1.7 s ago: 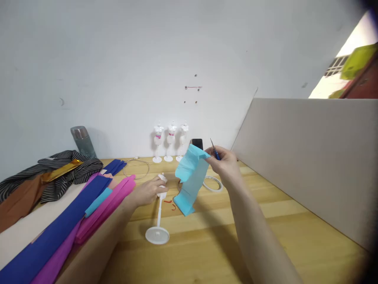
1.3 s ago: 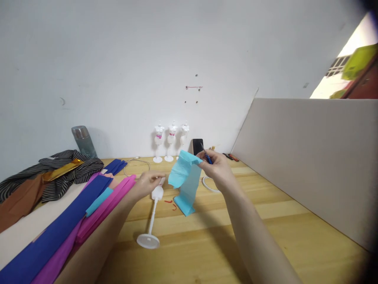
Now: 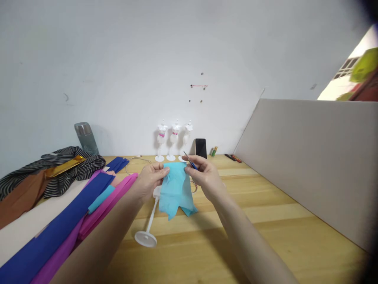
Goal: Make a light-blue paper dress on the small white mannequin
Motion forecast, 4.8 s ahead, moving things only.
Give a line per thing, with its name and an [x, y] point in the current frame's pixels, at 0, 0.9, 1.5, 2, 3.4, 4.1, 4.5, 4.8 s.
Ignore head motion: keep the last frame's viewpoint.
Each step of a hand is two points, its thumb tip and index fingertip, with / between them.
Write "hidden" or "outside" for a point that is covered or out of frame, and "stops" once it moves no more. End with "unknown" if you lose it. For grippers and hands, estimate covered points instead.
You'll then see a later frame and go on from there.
light-blue paper sheet: [177, 190] [176, 192] [180, 192] [177, 192] [176, 197] [176, 196] [173, 197] [173, 197]
blue thread snips: [191, 163] [188, 163] [188, 164] [187, 167] [194, 172] [193, 170] [187, 163] [187, 164]
left hand: [174, 169]/[168, 174] [177, 179]/[175, 165] [180, 181]/[178, 174] [179, 177]/[170, 176] [174, 179]/[182, 174] [173, 174]/[180, 170] [172, 168]/[172, 175] [171, 169]/[172, 174]
right hand: [184, 168]/[182, 159] [182, 170]/[179, 164] [181, 170]/[179, 164] [179, 172]/[180, 165] [185, 168]/[182, 164] [183, 168]/[181, 165] [180, 170]/[179, 166] [180, 169]/[179, 167]

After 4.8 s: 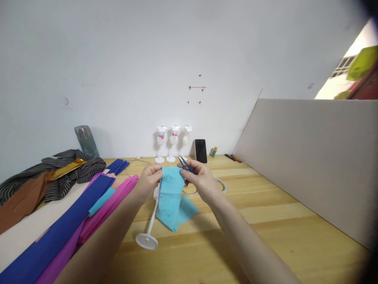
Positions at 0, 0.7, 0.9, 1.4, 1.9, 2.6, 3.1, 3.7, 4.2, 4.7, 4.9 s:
blue thread snips: [186, 165] [185, 166] [185, 166] [197, 164] [194, 169] [192, 172] [192, 172] [191, 173] [188, 174] stops
left hand: [171, 171]/[172, 176] [164, 165]/[171, 176] [175, 173]/[174, 175] [171, 167]/[167, 175] [173, 171]/[173, 176] [175, 172]/[171, 180] [176, 175]/[175, 182] [176, 175]/[176, 181] [178, 177]/[179, 181] [177, 177]/[176, 181] [176, 176]/[174, 180]
right hand: [179, 170]/[178, 168] [179, 171]/[179, 170] [178, 171]/[178, 170] [189, 165]/[187, 165] [189, 171]/[183, 166] [188, 173]/[184, 171] [186, 175]/[183, 174] [186, 175]/[184, 176] [184, 176]/[181, 173] [189, 178]/[177, 170] [187, 178]/[176, 168]

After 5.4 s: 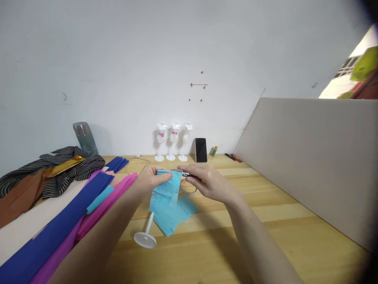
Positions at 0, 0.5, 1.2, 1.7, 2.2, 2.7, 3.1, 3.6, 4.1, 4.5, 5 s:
blue thread snips: [185, 174] [185, 174] [186, 174] [185, 174] [193, 166] [186, 168] [186, 167] [193, 169] [192, 170] stops
left hand: [175, 175]/[170, 182] [176, 176]/[173, 181] [175, 176]/[172, 181] [176, 177]/[171, 180] [177, 177]/[171, 181] [172, 167]/[165, 182] [173, 174]/[172, 179] stops
right hand: [187, 177]/[176, 170] [187, 177]/[175, 168] [186, 177]/[176, 168] [186, 177]/[175, 168] [184, 173]/[181, 164] [178, 177]/[184, 178] [178, 174]/[182, 176] [190, 170]/[187, 176] [189, 172]/[187, 179] [188, 173]/[186, 178] [187, 172]/[184, 178]

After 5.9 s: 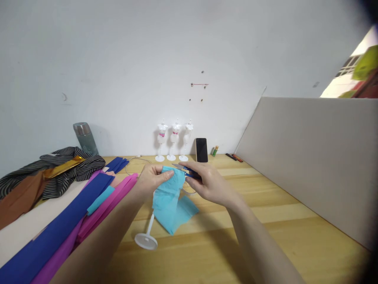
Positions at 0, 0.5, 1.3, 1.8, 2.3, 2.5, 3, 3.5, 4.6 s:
light-blue paper sheet: [169, 200] [170, 199] [170, 199] [171, 201] [171, 201] [171, 201] [175, 211] [180, 207] [186, 218]
small light-blue paper piece: hidden hidden hidden hidden hidden hidden [164, 177] [151, 171] [146, 168]
blue thread snips: [188, 171] [186, 169] [184, 169] [184, 171] [183, 172] [185, 168] [179, 175] [195, 193] [194, 217]
left hand: [178, 174]/[175, 178] [180, 174]/[176, 179] [179, 175]/[176, 180] [183, 177]/[180, 183] [183, 179]/[179, 183] [181, 177]/[178, 182] [166, 163]/[166, 169] [151, 158]/[149, 159] [145, 152]/[145, 153]
right hand: [188, 176]/[177, 166] [186, 174]/[176, 166] [185, 175]/[176, 168] [187, 175]/[174, 167] [185, 176]/[177, 176] [187, 171]/[178, 167] [172, 183]/[180, 184] [195, 199]/[200, 196] [176, 203]/[183, 205]

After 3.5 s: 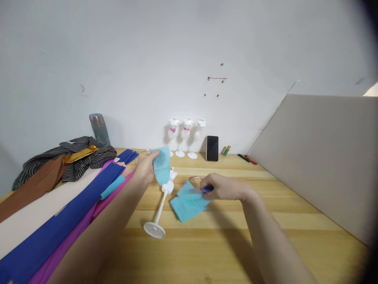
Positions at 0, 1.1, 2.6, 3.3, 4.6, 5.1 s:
small white mannequin with red collar: [165, 196] [165, 196] [170, 165] [173, 163] [185, 176] [175, 194]
light-blue paper sheet: [189, 202] [194, 219] stops
small light-blue paper piece: [161, 164] [158, 160] [212, 158] [207, 160] [238, 155] [208, 186]
blue thread snips: [206, 189] [202, 214] stops
left hand: [163, 151]/[161, 152] [158, 145]/[157, 145] [181, 165]/[171, 158] [174, 161]/[172, 156] [188, 173]/[187, 162] [183, 192]/[177, 178]
right hand: [205, 196]/[211, 193] [185, 198]/[191, 200] [216, 153]/[219, 156] [211, 156]/[214, 158] [243, 149]/[244, 149] [209, 199]/[207, 205]

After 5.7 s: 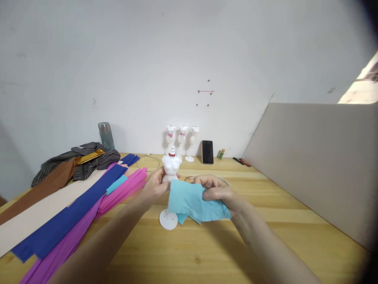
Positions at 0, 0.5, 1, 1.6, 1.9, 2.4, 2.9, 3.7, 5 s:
small light-blue paper piece: [196, 202] [193, 201] [198, 215] [200, 219] [193, 225] [201, 210] [192, 218] [182, 197] [175, 186]
left hand: [178, 181]/[177, 173] [161, 171]/[172, 164] [176, 213]/[168, 222] [182, 221]/[174, 223] [192, 216]/[188, 218] [189, 208]/[180, 202] [186, 210]/[187, 209] [174, 187]/[171, 189] [159, 176]/[159, 177]
right hand: [202, 197]/[201, 194] [196, 198]/[195, 196] [190, 209]/[189, 206] [194, 203]/[182, 192] [201, 206]/[184, 194] [203, 187]/[200, 195] [196, 198]/[194, 208] [195, 189]/[201, 194] [194, 179]/[194, 180]

